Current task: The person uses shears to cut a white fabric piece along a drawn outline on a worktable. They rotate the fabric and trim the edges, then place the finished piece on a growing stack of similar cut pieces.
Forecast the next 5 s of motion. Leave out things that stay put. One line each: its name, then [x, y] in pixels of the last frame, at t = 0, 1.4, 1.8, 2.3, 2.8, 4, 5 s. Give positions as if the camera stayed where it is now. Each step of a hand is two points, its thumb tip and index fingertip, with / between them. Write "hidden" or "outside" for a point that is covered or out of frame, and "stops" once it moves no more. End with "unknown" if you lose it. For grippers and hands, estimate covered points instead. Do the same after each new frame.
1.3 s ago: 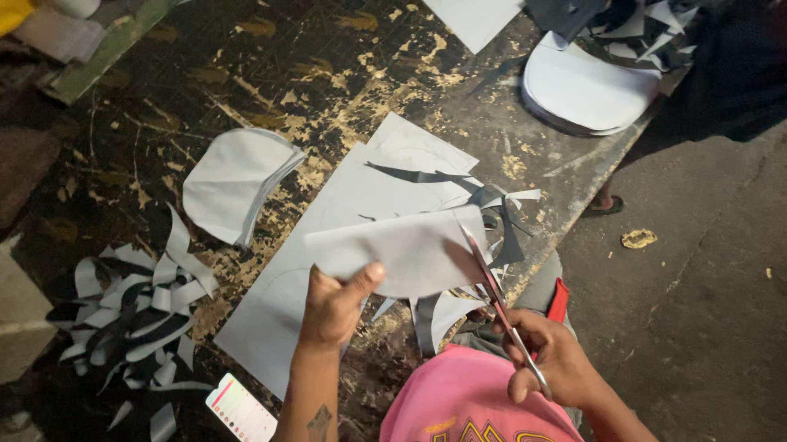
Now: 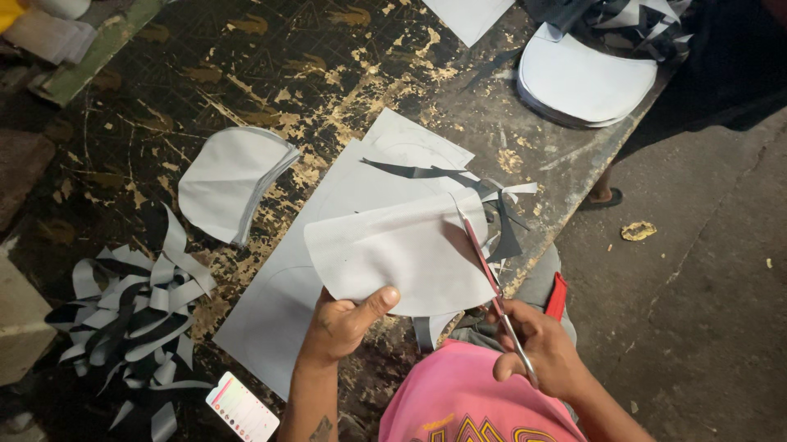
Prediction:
large metal shears: [497, 298] [502, 304] [500, 299] [502, 300] [501, 295] [510, 290] [503, 283]
white visor-shaped fabric piece: [400, 255] [413, 264] [414, 265] [414, 267] [414, 268] [443, 286] [446, 303]
left hand: [392, 288]/[399, 273] [385, 302]/[391, 270] [389, 304]/[393, 271] [396, 310]/[403, 277] [409, 325]/[412, 295] [433, 352]/[430, 326] [428, 365]/[429, 346]
right hand: [487, 371]/[490, 322] [513, 389]/[493, 310] [498, 383]/[495, 318] [488, 380]/[492, 321] [487, 372]/[489, 321] [501, 360]/[489, 302] [485, 353]/[494, 308]

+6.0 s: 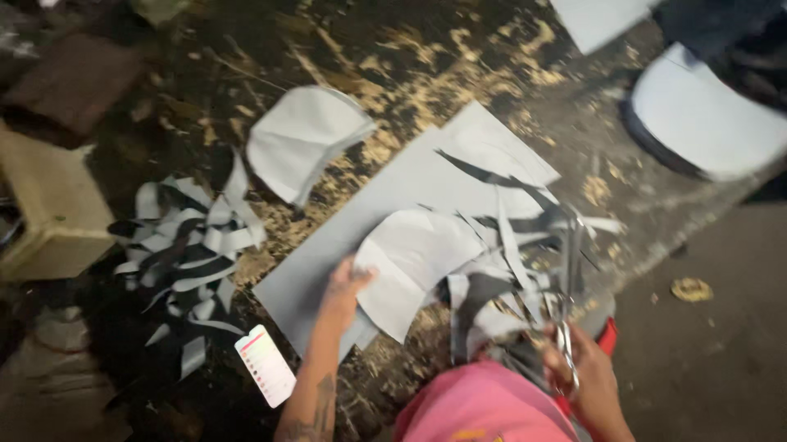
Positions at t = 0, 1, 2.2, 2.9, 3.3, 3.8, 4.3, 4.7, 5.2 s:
large metal shears: [567, 301] [549, 295] [574, 313] [554, 346] [544, 328] [576, 309] [577, 317] [565, 313] [562, 319]
white visor-shaped fabric piece: [412, 260] [296, 63] [314, 131] stops
long white and black fabric offcut: [477, 307] [477, 307] [481, 303] [495, 260] [489, 293] [540, 197] [439, 279] [448, 281] [451, 284]
left hand: [375, 272]/[369, 256] [266, 118]/[243, 66] [471, 353]/[451, 349] [503, 240]/[495, 229] [526, 265]/[511, 255] [515, 183]/[524, 184] [414, 334]/[422, 328] [436, 293]/[414, 267] [431, 295]/[426, 267]
right hand: [544, 354]/[546, 335] [527, 340]/[534, 329] [546, 361]/[559, 344] [617, 432]/[546, 388] [568, 391]/[535, 370] [564, 354]/[547, 336] [557, 354]/[549, 343] [549, 360]/[546, 345] [543, 364]/[543, 345]

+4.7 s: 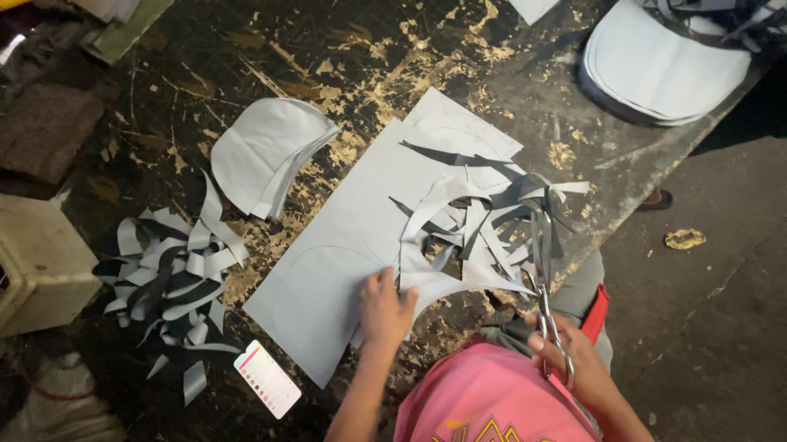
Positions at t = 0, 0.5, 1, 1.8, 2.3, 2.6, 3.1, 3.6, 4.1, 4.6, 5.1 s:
large metal shears: [542, 292] [541, 298] [540, 306] [528, 328] [517, 332] [517, 334] [514, 319] [516, 317] [515, 300] [519, 291] [497, 309]
long white and black fabric offcut: [428, 277] [432, 280] [429, 285] [457, 245] [485, 229] [484, 228] [483, 229] [483, 238] [479, 248] [457, 260] [449, 269]
left hand: [416, 292]/[391, 270] [412, 294]/[402, 268] [410, 286]/[401, 266] [446, 268]/[438, 219] [482, 275]/[466, 190] [483, 276]/[466, 192] [483, 274]/[460, 188] [478, 259]/[463, 189] [486, 275]/[468, 194] [465, 301]/[441, 226] [429, 236]/[419, 192]
right hand: [532, 341]/[529, 326] [528, 346]/[527, 326] [521, 350]/[522, 330] [515, 378]/[513, 332] [514, 419]/[501, 335] [520, 416]/[499, 334] [495, 399]/[502, 343] [501, 399]/[501, 337] [493, 372]/[501, 327] [486, 351]/[497, 297] [478, 367]/[475, 338]

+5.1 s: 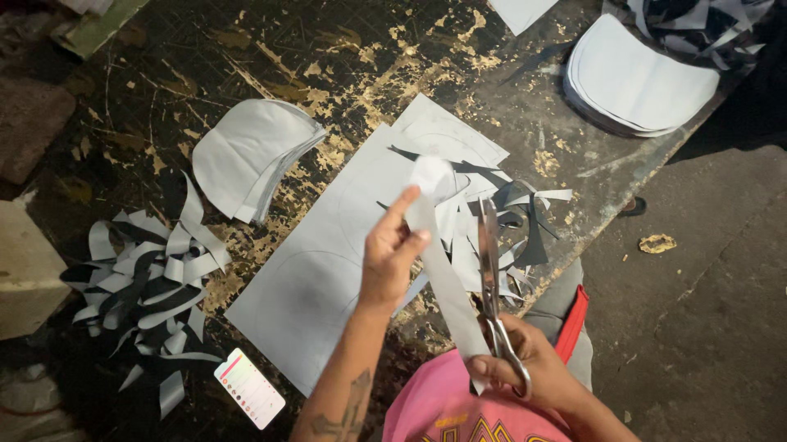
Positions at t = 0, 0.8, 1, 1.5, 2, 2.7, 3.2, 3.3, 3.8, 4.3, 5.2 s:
large metal shears: [492, 307] [492, 308] [492, 313] [486, 299] [505, 298] [526, 261] [537, 272] [534, 282] [566, 329] [533, 335] [521, 319]
long white and black fabric offcut: [443, 270] [460, 216] [456, 209] [454, 212] [478, 251] [183, 243] [201, 271] stops
short white fabric offcut: hidden hidden hidden hidden hidden [457, 264] [457, 264] [457, 264] [466, 261] [478, 220] [493, 217]
left hand: [425, 235]/[415, 192] [470, 261]/[448, 174] [464, 253]/[440, 168] [465, 257]/[439, 173] [488, 294]/[471, 218] [152, 262]/[76, 209] [244, 304]/[229, 285] [311, 296]/[302, 277] [469, 282]/[454, 256] [478, 246]/[478, 203] [496, 265]/[496, 192]
right hand: [474, 365]/[471, 337] [487, 383]/[470, 304] [491, 388]/[470, 308] [463, 369]/[472, 320] [483, 366]/[484, 308] [517, 307]/[514, 291] [524, 311]/[524, 298] [522, 316]/[522, 299] [538, 363]/[547, 343] [535, 398]/[525, 351] [507, 386]/[510, 343]

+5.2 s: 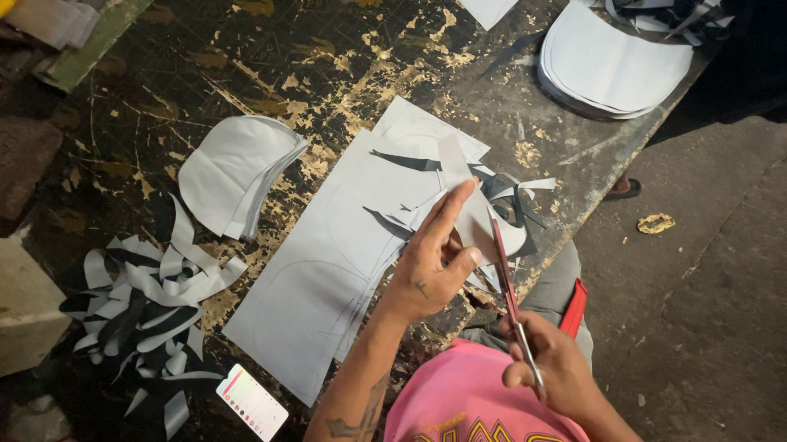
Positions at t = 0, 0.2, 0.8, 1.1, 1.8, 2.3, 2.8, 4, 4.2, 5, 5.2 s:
large metal shears: [512, 307] [511, 306] [524, 292] [527, 271] [520, 286] [517, 289] [521, 299] [584, 335] [580, 337] [562, 315] [556, 313]
short white fabric offcut: [470, 206] [469, 208] [377, 218] [215, 270] [231, 271] [228, 254] [49, 288] hidden hidden hidden hidden
bunch of black and white fabric scraps: [498, 227] [498, 227] [498, 227] [498, 227] [498, 227] [498, 227] [498, 227] [513, 202] [497, 196] stops
long tapered black fabric strip: [422, 163] [422, 163] [422, 163] [422, 163] [422, 163] [422, 163] [422, 163] [422, 163] [427, 159] [459, 165] [459, 165]
large white fabric sheet with drawn outlines: [325, 258] [325, 258] [325, 258] [325, 258] [325, 258] [325, 258] [325, 258] [325, 258] [325, 258] [325, 258] [339, 246]
left hand: [471, 255]/[464, 181] [473, 258]/[465, 184] [385, 260]/[366, 200] [222, 299]/[200, 264] [236, 281]/[206, 246] [248, 274]/[201, 236] [96, 303]/[20, 286] [513, 218]/[505, 178] [457, 182]/[449, 148] [404, 249]/[402, 192] [393, 242]/[400, 194]
right hand: [500, 375]/[503, 332] [494, 372]/[503, 334] [513, 347]/[511, 320] [523, 325]/[520, 304] [513, 346]/[516, 315] [507, 346]/[514, 315] [507, 351]/[512, 316] [554, 371]/[566, 356] [550, 369]/[561, 354] [537, 354]/[549, 335] [530, 352]/[543, 332]

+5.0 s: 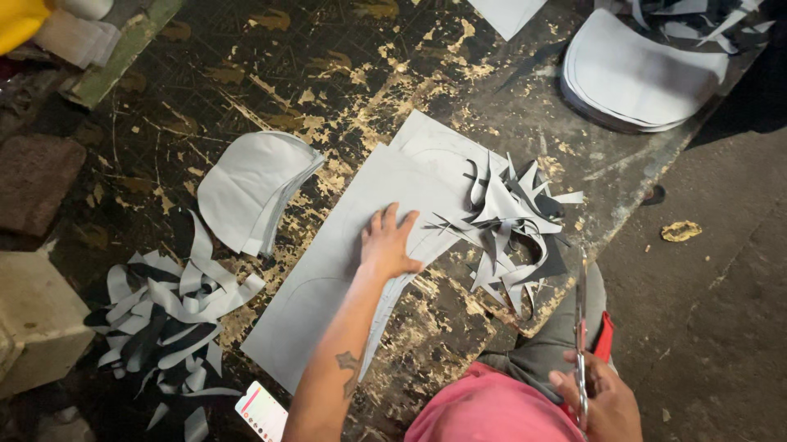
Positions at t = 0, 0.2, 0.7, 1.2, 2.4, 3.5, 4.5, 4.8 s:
large metal shears: [580, 338] [575, 337] [582, 329] [547, 279] [527, 350] [523, 330] [536, 324] [531, 312]
large white fabric sheet with drawn outlines: [348, 264] [350, 263] [354, 268] [403, 316] [410, 212] [435, 219] [464, 234] [461, 226]
left hand: [417, 269]/[414, 211] [406, 261]/[412, 212] [373, 251]/[378, 228] [464, 394]/[461, 368] [452, 294]/[465, 280] [457, 294]/[468, 279] [478, 327]/[474, 296] [471, 321]/[469, 290]
right hand: [555, 378]/[567, 358] [549, 378]/[561, 356] [555, 371]/[564, 348] [507, 308]/[511, 294] [519, 432]/[496, 343] [504, 405]/[503, 344] [513, 412]/[509, 326] [500, 390]/[511, 332]

